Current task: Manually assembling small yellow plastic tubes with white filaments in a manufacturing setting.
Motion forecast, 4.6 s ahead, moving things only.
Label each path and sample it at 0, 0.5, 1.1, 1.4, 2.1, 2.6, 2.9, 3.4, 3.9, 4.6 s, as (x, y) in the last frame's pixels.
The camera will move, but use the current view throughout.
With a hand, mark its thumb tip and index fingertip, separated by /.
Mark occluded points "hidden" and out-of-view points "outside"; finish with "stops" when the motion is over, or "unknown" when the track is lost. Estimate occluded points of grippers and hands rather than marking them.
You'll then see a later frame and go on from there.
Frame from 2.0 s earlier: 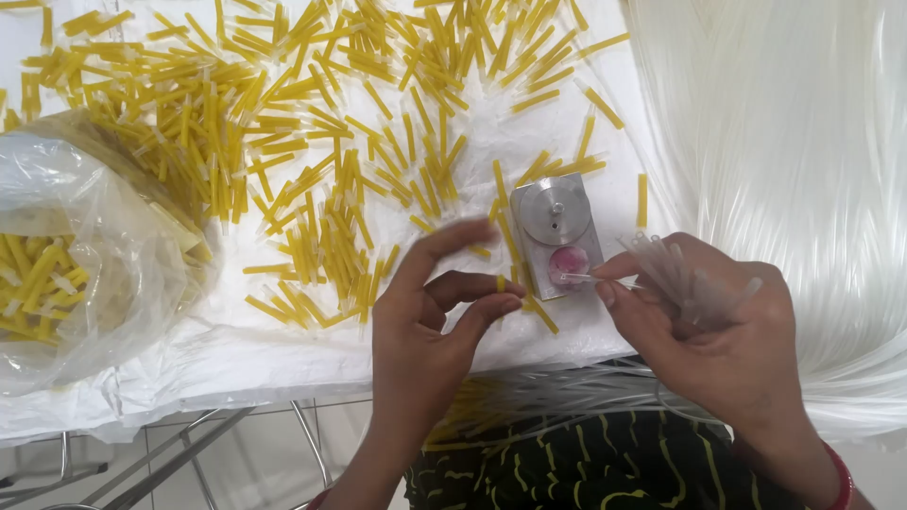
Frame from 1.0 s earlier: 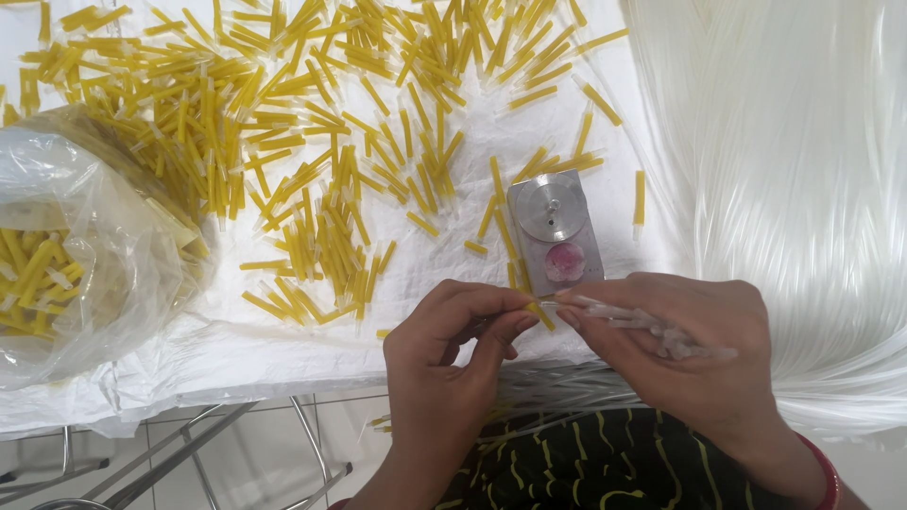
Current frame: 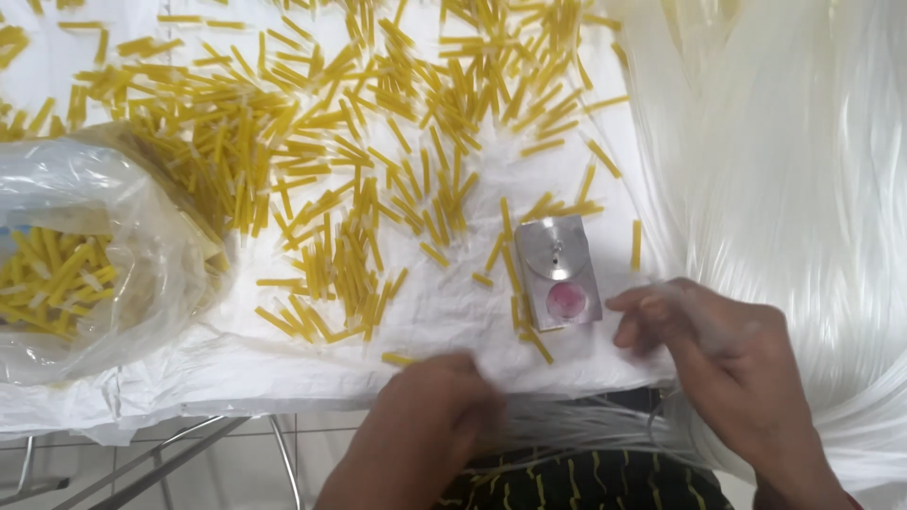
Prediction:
bundle of clear plastic filaments: (709, 323) (717, 299) (683, 315) (683, 329) (680, 337) (679, 362) (640, 345) (663, 345) (651, 355) (705, 320)
small yellow tube: hidden hidden (523, 282) (559, 311) (554, 319) (558, 323) (557, 329) hidden hidden hidden
left hand: (486, 414)/(493, 415) (480, 190)/(468, 189) (516, 287)/(511, 272) (552, 320)/(555, 305) (539, 327)/(544, 309) (549, 334)/(546, 315) (536, 343)/(549, 327) (530, 379)/(530, 379) (545, 323)/(544, 302) (549, 291)/(548, 271)
right hand: (654, 305)/(620, 309) (634, 300)/(640, 291) (603, 316)/(600, 298) (595, 326)/(588, 295) (586, 338)/(581, 309) (587, 332)/(590, 305) (576, 341)/(573, 319) (612, 322)/(571, 326) (608, 352)/(591, 345) (617, 304)/(611, 281)

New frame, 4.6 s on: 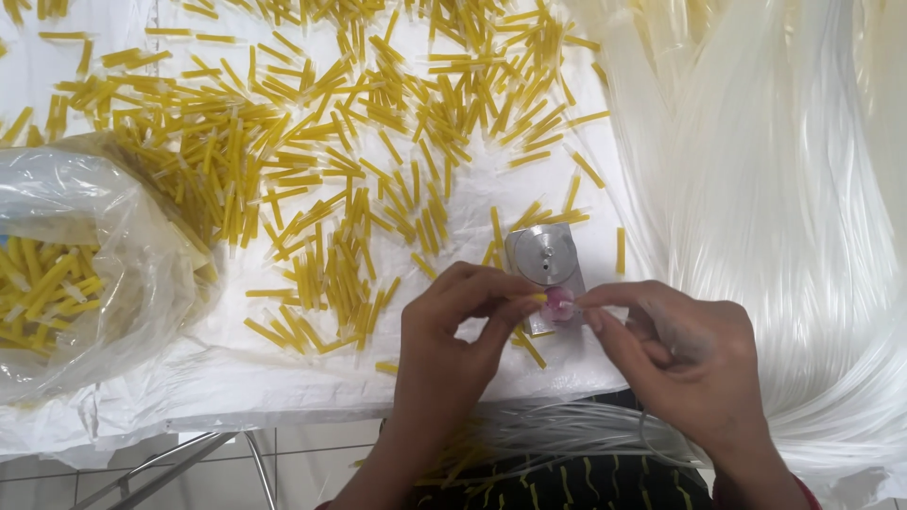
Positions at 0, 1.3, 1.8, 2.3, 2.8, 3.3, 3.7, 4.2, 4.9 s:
bundle of clear plastic filaments: (677, 329) (592, 404) (690, 316) (662, 315) (652, 348) (631, 346) (625, 355) (611, 403) (671, 328)
small yellow tube: hidden hidden hidden (513, 269) (541, 319) (549, 338) (544, 349) hidden hidden
left hand: (530, 303)/(530, 284) (530, 408)/(535, 374) (514, 215)/(485, 226) (492, 274)/(505, 256) (531, 330)/(536, 315) (539, 354)/(544, 334) (530, 370)/(550, 346) (540, 404)/(557, 381) (442, 252)/(420, 229)
right hand: (596, 315)/(590, 293) (589, 408)/(553, 371) (616, 315)/(622, 306) (593, 311)/(592, 298) (574, 333)/(568, 307) (566, 349)/(560, 338) (564, 359)/(545, 369) (564, 405)/(548, 381) (612, 331)/(611, 316)

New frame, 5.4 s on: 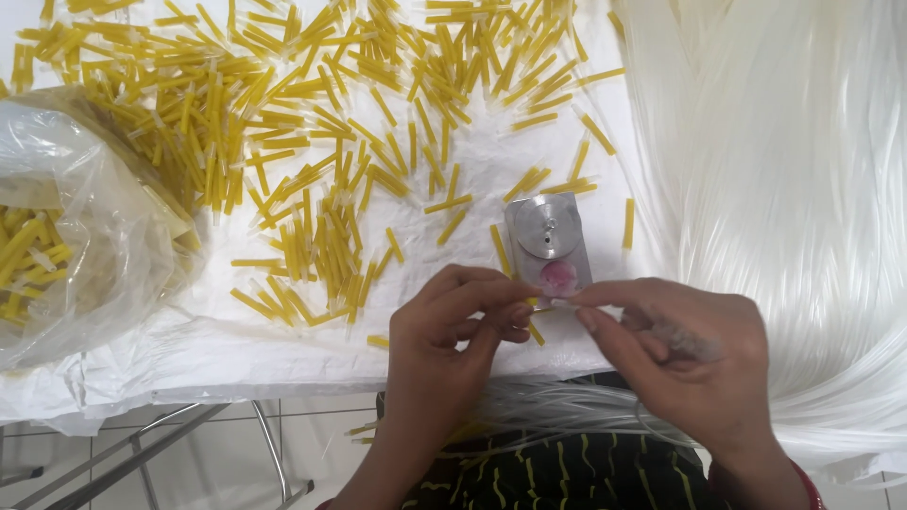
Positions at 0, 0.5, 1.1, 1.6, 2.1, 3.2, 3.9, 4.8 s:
bundle of clear plastic filaments: (677, 337) (642, 359) (667, 377) (726, 349) (677, 313) (629, 330) (660, 331) (670, 288)
small yellow tube: (531, 302) (565, 330) (553, 361) hidden hidden hidden hidden hidden
small yellow tube: hidden hidden hidden hidden (489, 231) (547, 329) hidden hidden
left hand: (520, 306)/(532, 287) (538, 345)/(563, 324) (533, 374)/(542, 354) (488, 325)/(513, 299) (454, 282)/(491, 242) (522, 339)/(544, 326) (539, 332)/(549, 321) (436, 229)/(442, 220)
right hand: (590, 314)/(585, 286) (581, 346)/(578, 318) (617, 341)/(582, 340) (642, 338)/(628, 320) (611, 293)/(605, 277) (568, 337)/(546, 334) (589, 341)/(577, 317) (607, 308)/(608, 292)

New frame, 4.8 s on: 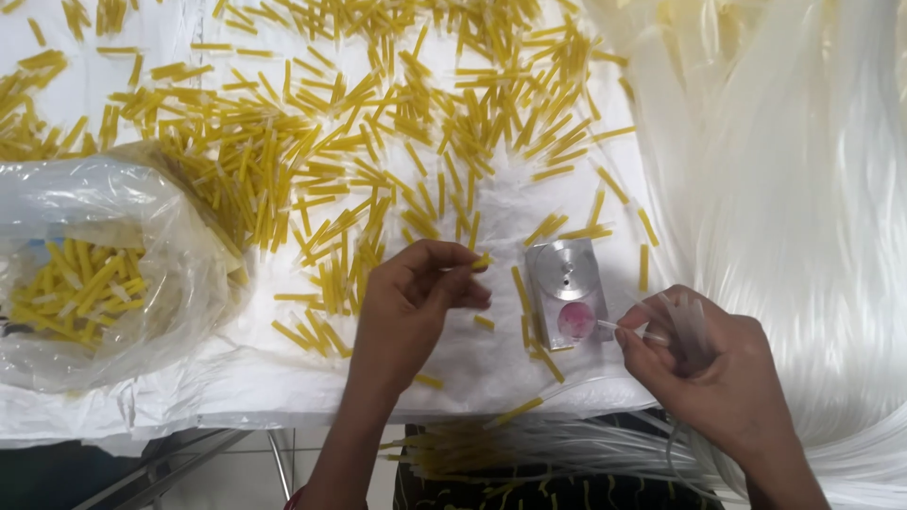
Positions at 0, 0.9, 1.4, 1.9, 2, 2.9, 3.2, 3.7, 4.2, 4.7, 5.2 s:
bundle of clear plastic filaments: (687, 329) (681, 330) (686, 335) (677, 334) (652, 333) (666, 363) (662, 338) (675, 362) (721, 359) (735, 364) (679, 331)
small yellow tube: (482, 262) (359, 265) hidden hidden hidden hidden hidden hidden hidden hidden hidden
small yellow tube: hidden hidden hidden (434, 227) (488, 253) (584, 337) (579, 337) (595, 363) hidden hidden hidden
left hand: (465, 268)/(471, 260) (354, 286)/(361, 273) (245, 215)/(245, 202) (420, 219)/(426, 206) (475, 258)/(476, 246) (576, 340)/(577, 322) (566, 341)/(569, 327) (562, 367)/(583, 356) (541, 426)/(530, 396) (513, 270)/(501, 274) (517, 280)/(520, 273)
right hand: (627, 346)/(627, 331) (627, 344)/(626, 330) (626, 344)/(630, 334) (621, 346)/(623, 332) (613, 344)/(624, 334) (613, 349)/(611, 326) (600, 342)/(592, 325) (609, 365)/(592, 377) (672, 342)/(645, 287) (663, 350)/(659, 341) (623, 333)/(616, 321)

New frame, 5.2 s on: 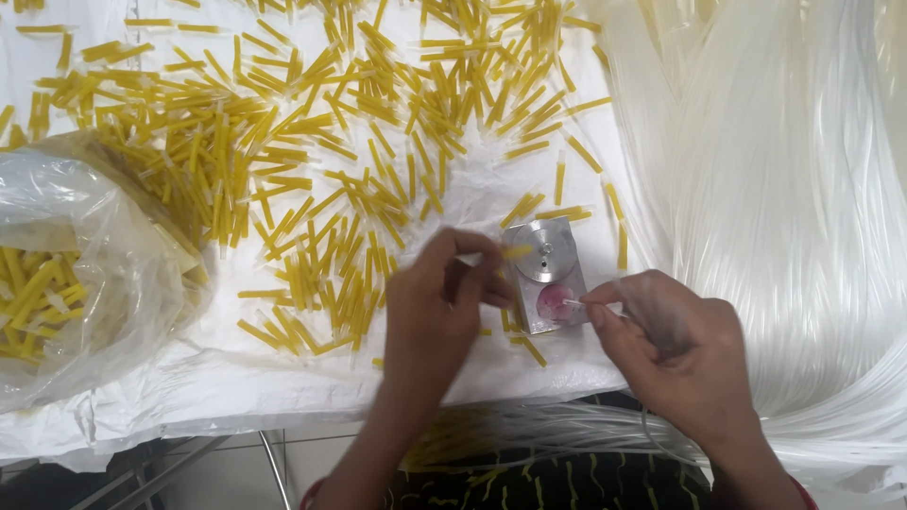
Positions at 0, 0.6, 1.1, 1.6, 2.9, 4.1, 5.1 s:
bundle of clear plastic filaments: (655, 312) (654, 368) (628, 355) (605, 403) (661, 344) (619, 364) (720, 315)
small yellow tube: (517, 252) (558, 344) (553, 353) hidden hidden hidden hidden
small yellow tube: hidden hidden hidden hidden (524, 315) (544, 351) (529, 282)
left hand: (487, 267)/(491, 259) (543, 351)/(546, 334) (546, 366)/(558, 358) (540, 395)/(545, 379) (511, 325)/(519, 301) (525, 367)/(543, 349) (351, 223)/(350, 209)
right hand: (599, 316)/(591, 304) (582, 355)/(581, 328) (574, 358)/(562, 363) (564, 411)/(550, 378) (586, 342)/(579, 317) (557, 363)/(542, 352) (643, 331)/(643, 312)

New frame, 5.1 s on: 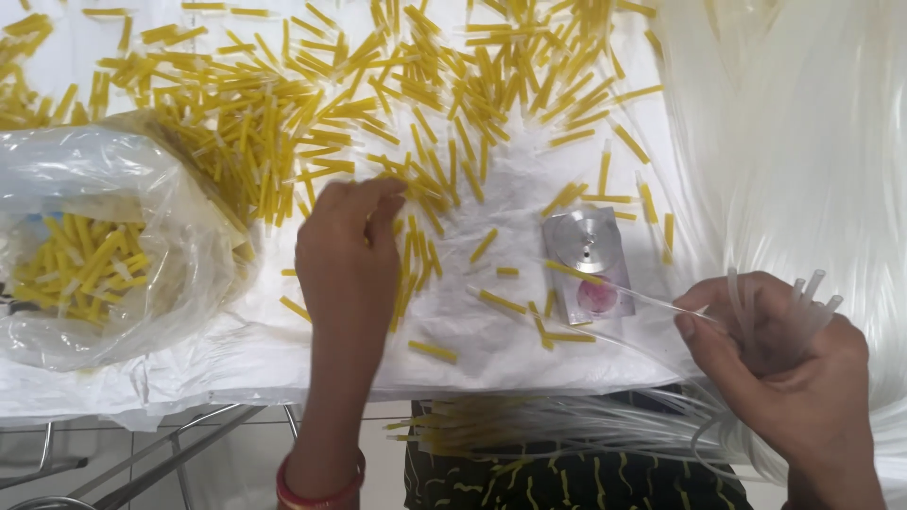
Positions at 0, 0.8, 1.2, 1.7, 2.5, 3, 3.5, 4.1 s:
bundle of clear plastic filaments: (779, 315) (721, 322) (718, 357) (679, 355) (664, 388) outside outside (703, 299)
small yellow tube: (572, 272) (577, 269) (567, 250) (566, 246) (587, 262) (578, 252) hidden hidden
small yellow tube: hidden (527, 279) (582, 330) (596, 327) hidden hidden hidden hidden
left hand: (400, 204)/(400, 190) (505, 298)/(524, 269) (577, 337)/(577, 313) (578, 338)/(587, 320) (624, 419)/(625, 373) (754, 465)/(828, 378) (664, 480)/(713, 438) (693, 368)/(657, 270)
right hand: (692, 327)/(693, 308) (659, 319)/(654, 298) (627, 334)/(626, 308) (612, 341)/(611, 315) (643, 376)/(649, 265) outside outside (707, 275)/(668, 291)

